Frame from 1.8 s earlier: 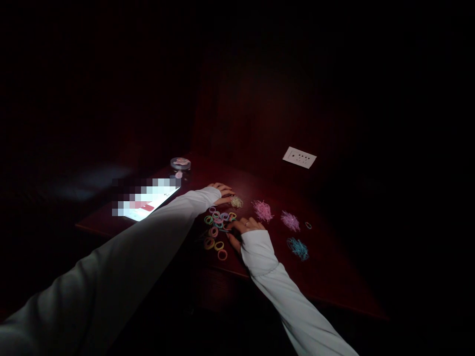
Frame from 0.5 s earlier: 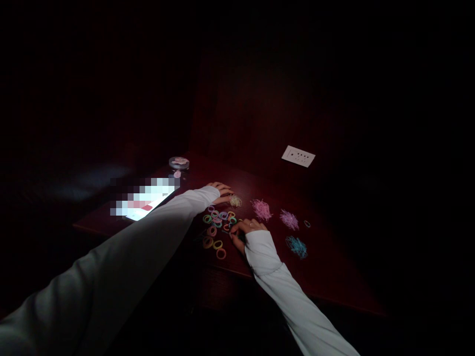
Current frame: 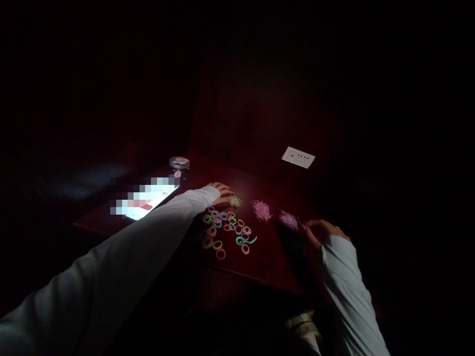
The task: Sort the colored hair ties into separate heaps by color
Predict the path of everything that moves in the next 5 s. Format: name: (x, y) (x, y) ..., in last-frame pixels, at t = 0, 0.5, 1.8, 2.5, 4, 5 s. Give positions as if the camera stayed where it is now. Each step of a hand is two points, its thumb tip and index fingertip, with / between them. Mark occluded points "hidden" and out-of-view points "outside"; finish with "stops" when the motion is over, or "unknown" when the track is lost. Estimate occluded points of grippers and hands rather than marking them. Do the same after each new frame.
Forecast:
right hand: (303, 224)/(302, 225) (298, 234)/(298, 240) (223, 227)/(221, 228) (268, 219)/(273, 227) (234, 231)/(234, 230) (238, 223)/(236, 224)

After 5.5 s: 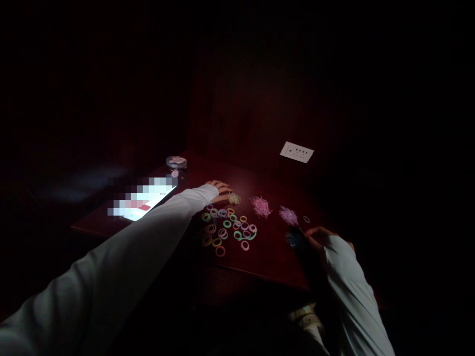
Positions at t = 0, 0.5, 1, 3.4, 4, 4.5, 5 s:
right hand: (306, 231)/(305, 237) (304, 230)/(305, 238) (237, 217)/(236, 217) (300, 228)/(301, 239) (290, 224)/(291, 229) (224, 221)/(219, 219) (219, 222)/(219, 225)

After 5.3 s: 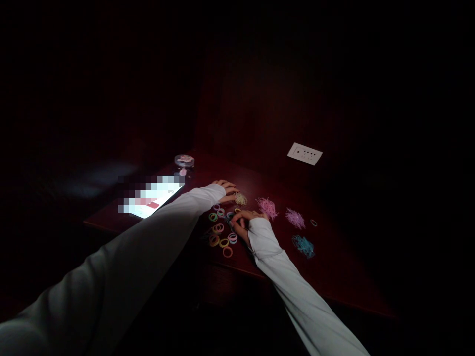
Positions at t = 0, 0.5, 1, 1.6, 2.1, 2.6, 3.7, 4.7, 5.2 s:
small blue hair tie: (231, 221) (252, 227) (257, 228) (270, 222) (308, 241) hidden hidden hidden hidden
right hand: (230, 220)/(233, 225) (251, 223)/(252, 228) (259, 225)/(257, 229) (274, 220)/(269, 223) (315, 237)/(313, 244) unknown

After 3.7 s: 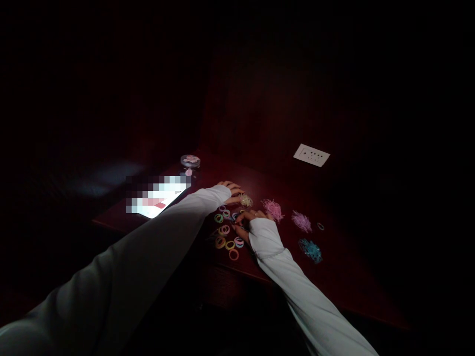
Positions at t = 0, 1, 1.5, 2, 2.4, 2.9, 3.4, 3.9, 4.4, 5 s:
small blue hair tie: hidden hidden hidden hidden hidden hidden (230, 214) (255, 225) (262, 222) (261, 220)
left hand: (238, 197)/(243, 193) (239, 198)/(243, 193) (238, 197)/(243, 193) (238, 197)/(243, 193) (238, 198)/(243, 193) (238, 197)/(243, 193) (238, 197)/(243, 193) (238, 197)/(243, 194) (255, 204)/(254, 202) (261, 221)/(254, 224)
right hand: (235, 225)/(236, 223) (279, 213)/(284, 217) (325, 241)/(328, 247) (316, 226)/(316, 236) (242, 219)/(241, 219) (230, 218)/(231, 217) (234, 218)/(234, 218) (255, 227)/(256, 227) (264, 222)/(265, 223) (263, 223)/(262, 221)

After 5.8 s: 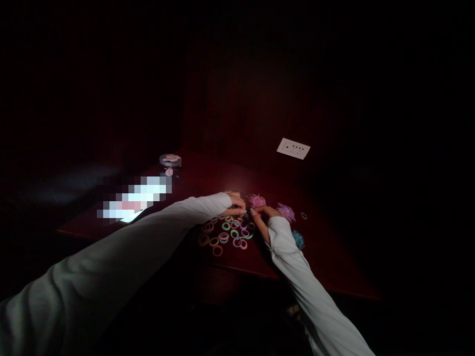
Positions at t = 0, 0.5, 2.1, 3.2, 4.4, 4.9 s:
small blue hair tie: (249, 211) (246, 214) (299, 231) (300, 232) hidden hidden
left hand: (245, 213)/(238, 216) (245, 212)/(239, 216) (244, 212)/(238, 218) (244, 212)/(237, 218) (249, 216)/(243, 218) (239, 192)/(236, 195)
right hand: (250, 209)/(251, 214) (245, 214)/(244, 222) (303, 227)/(302, 233) (302, 223)/(302, 234) (305, 201)/(303, 202) (305, 208)/(302, 211)

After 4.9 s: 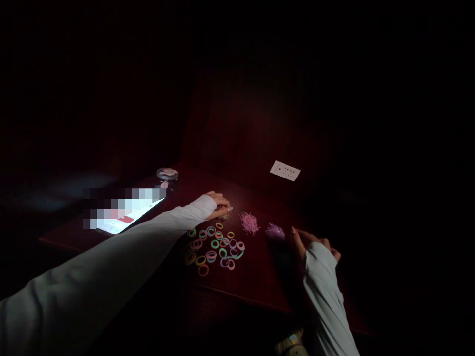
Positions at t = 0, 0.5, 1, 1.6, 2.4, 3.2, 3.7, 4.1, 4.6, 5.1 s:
small yellow hair tie: hidden hidden hidden hidden hidden hidden (192, 246) (202, 238) (226, 206) hidden
left hand: (229, 208)/(226, 211) (218, 199)/(209, 204) (215, 200)/(205, 204) (208, 196)/(200, 195) (209, 197)/(203, 196) stops
right hand: (291, 227)/(289, 230) (223, 268)/(234, 282) (240, 251)/(238, 250) (189, 257)/(185, 247) (225, 233)/(226, 234) (195, 247)/(191, 247) (196, 249)/(193, 250) (200, 236)/(201, 239) (226, 203)/(230, 208) (224, 225)/(225, 232)

